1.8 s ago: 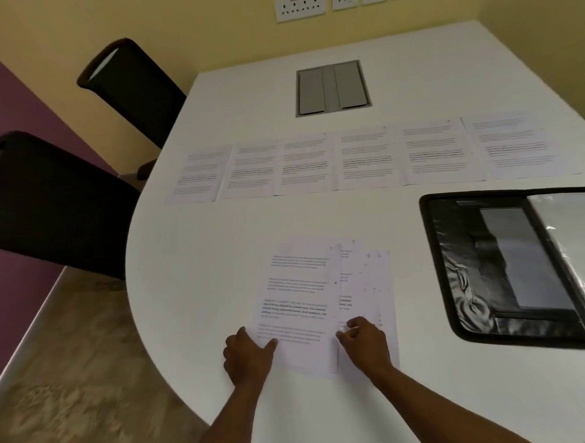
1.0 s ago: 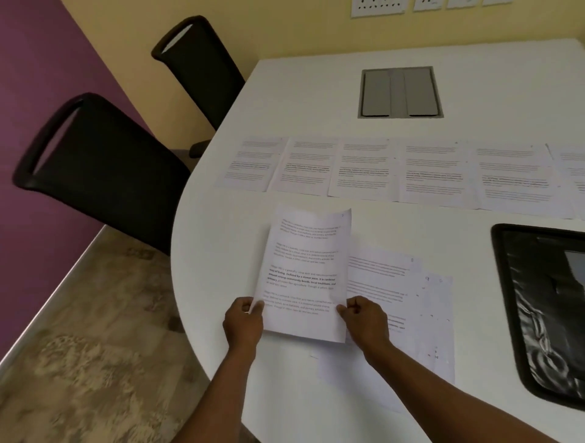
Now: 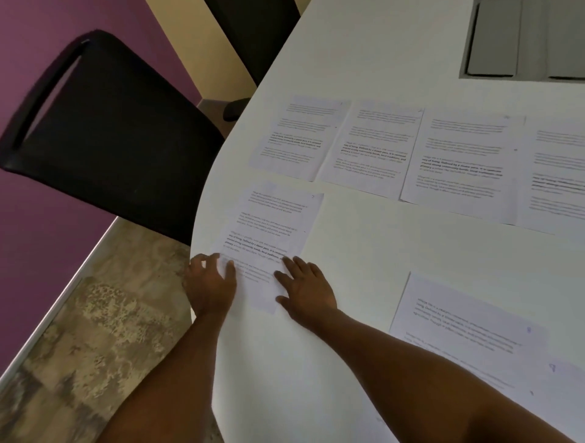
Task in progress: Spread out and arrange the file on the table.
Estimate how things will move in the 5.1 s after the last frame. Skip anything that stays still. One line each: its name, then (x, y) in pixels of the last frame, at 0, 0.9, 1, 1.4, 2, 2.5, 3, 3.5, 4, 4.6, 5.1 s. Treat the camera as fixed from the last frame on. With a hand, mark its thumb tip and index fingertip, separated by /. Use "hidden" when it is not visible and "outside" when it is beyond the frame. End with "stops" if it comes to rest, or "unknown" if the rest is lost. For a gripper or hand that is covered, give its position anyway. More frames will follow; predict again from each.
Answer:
printed paper sheet: (265, 242) (245, 231) stops
printed paper sheet: (466, 352) (466, 352) (466, 352) (431, 386) (462, 427) (488, 391) (351, 283) (332, 261) (327, 253) stops
printed paper sheet: (546, 438) (546, 438) (546, 438) (546, 438) (546, 438) (546, 438) (546, 438) (546, 438) (546, 438) outside outside
left hand: (231, 263)/(218, 260) (350, 343)/(329, 319) (383, 384)/(354, 350) (402, 442)/(360, 398) outside/(395, 440) (428, 424)/(423, 435) (304, 306)/(298, 316) (325, 297)/(308, 278) (332, 298)/(312, 274) outside/(408, 415) outside/(414, 442)
right hand: (278, 293)/(276, 265) (400, 373)/(407, 353) (437, 419)/(453, 396) outside outside outside (403, 346)/(409, 359) (365, 313)/(366, 333) (373, 356)/(380, 332) outside outside

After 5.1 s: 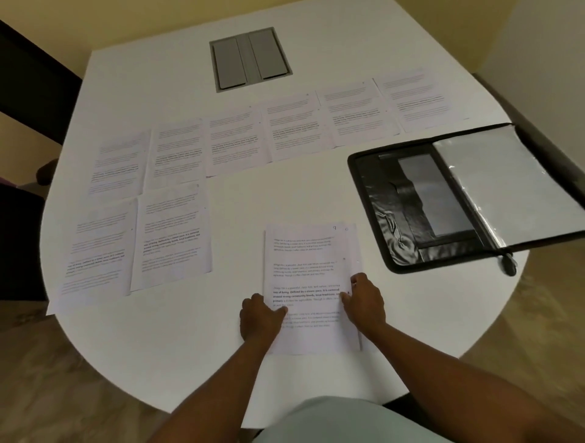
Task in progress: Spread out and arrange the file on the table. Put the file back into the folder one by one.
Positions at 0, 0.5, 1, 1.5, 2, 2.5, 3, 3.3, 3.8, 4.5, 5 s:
printed paper sheet: (306, 288) (296, 256) (258, 228) (245, 214) stops
printed paper sheet: (353, 260) (353, 260) (353, 260) (353, 260) (353, 260) (320, 290) (328, 295) (335, 295) (324, 232) (316, 197) (322, 189)
left hand: (285, 305)/(263, 302) (253, 274)/(256, 278) (219, 244)/(221, 247) (218, 229)/(203, 224) (236, 232)/(216, 223) (295, 288)/(271, 277) (315, 314)/(284, 294) (306, 302)/(296, 296) (296, 241)/(287, 234) (293, 205)/(282, 194) (331, 213)/(321, 206)
right hand: (342, 294)/(351, 286) (337, 251)/(338, 253) (295, 218)/(296, 220) (276, 205)/(281, 207) (271, 229)/(276, 211) (337, 268)/(350, 251) (354, 292)/(378, 281) (356, 293)/(385, 285) (358, 225)/(361, 220) (345, 186)/(352, 177) (368, 184)/(374, 181)

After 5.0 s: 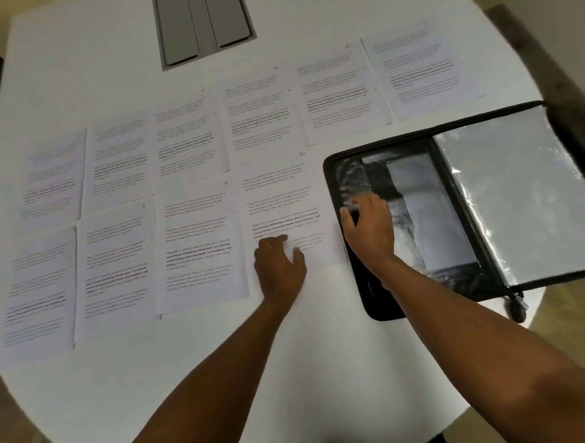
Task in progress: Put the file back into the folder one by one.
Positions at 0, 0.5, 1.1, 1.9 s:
black zip folder with clear sleeves: (462, 210) (462, 210) (447, 209) (445, 203)
left hand: (298, 248)/(286, 237) (360, 282)/(343, 266) (381, 271)/(360, 278) (351, 254)/(349, 240)
right hand: (344, 208)/(352, 202) (447, 246)/(459, 238) (554, 270)/(554, 272) (564, 269)/(573, 262)

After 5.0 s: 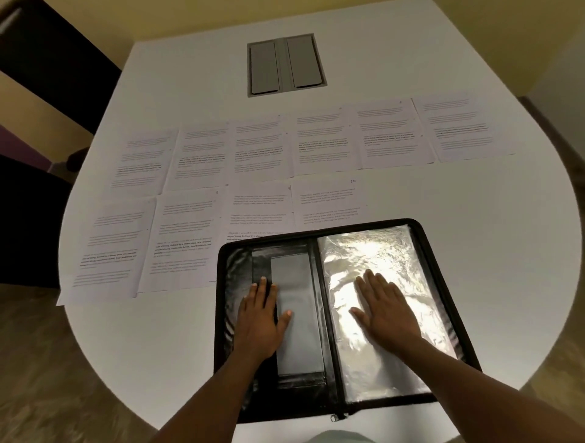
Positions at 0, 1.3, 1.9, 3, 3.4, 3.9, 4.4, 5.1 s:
printed paper sheet: (142, 164) (142, 164) (142, 164) (142, 164) (140, 165) (134, 159) (161, 134) (315, 249)
black zip folder with clear sleeves: (329, 322) (313, 314) stops
left hand: (289, 309)/(273, 282) (294, 312)/(278, 284) (301, 305)/(282, 279) (132, 195)/(119, 193) (115, 185)/(93, 191) (112, 179)/(99, 187) (127, 160)/(127, 160) (277, 284)/(278, 270)
right hand: (353, 305)/(362, 275) (351, 307)/(358, 276) (352, 306)/(359, 287) (163, 184)/(168, 183) (160, 184)/(163, 183) (153, 166)/(148, 169) (192, 159)/(193, 161) (366, 295)/(362, 283)

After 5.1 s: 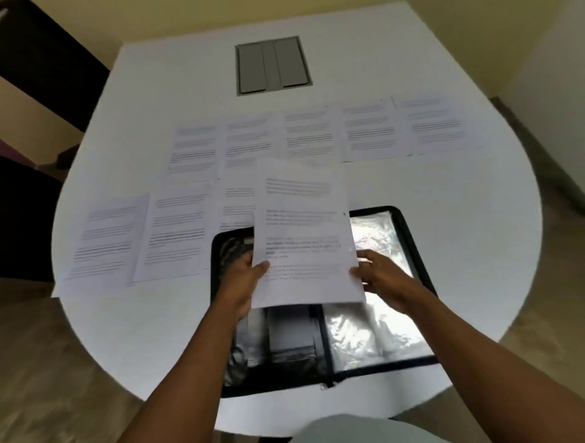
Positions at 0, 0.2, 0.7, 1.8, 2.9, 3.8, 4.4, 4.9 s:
printed paper sheet: (304, 233) (347, 263) (419, 223) (435, 168) (376, 127) (347, 175) (348, 178) (342, 210)
black zip folder with clear sleeves: (318, 315) (318, 315) (318, 315) (318, 315) (300, 326) stops
left hand: (270, 264)/(270, 252) (309, 291)/(309, 281) (338, 264)/(331, 254) (345, 226)/(342, 226) (351, 221)/(354, 224) (335, 228)/(337, 227) (328, 224)/(332, 220) (331, 223)/(335, 223)
right hand: (351, 271)/(348, 261) (383, 265)/(377, 260) (460, 214)/(459, 209) (460, 170)/(459, 169) (392, 146)/(396, 140) (373, 166)/(371, 161) (372, 168)/(370, 162) (367, 194)/(362, 191)

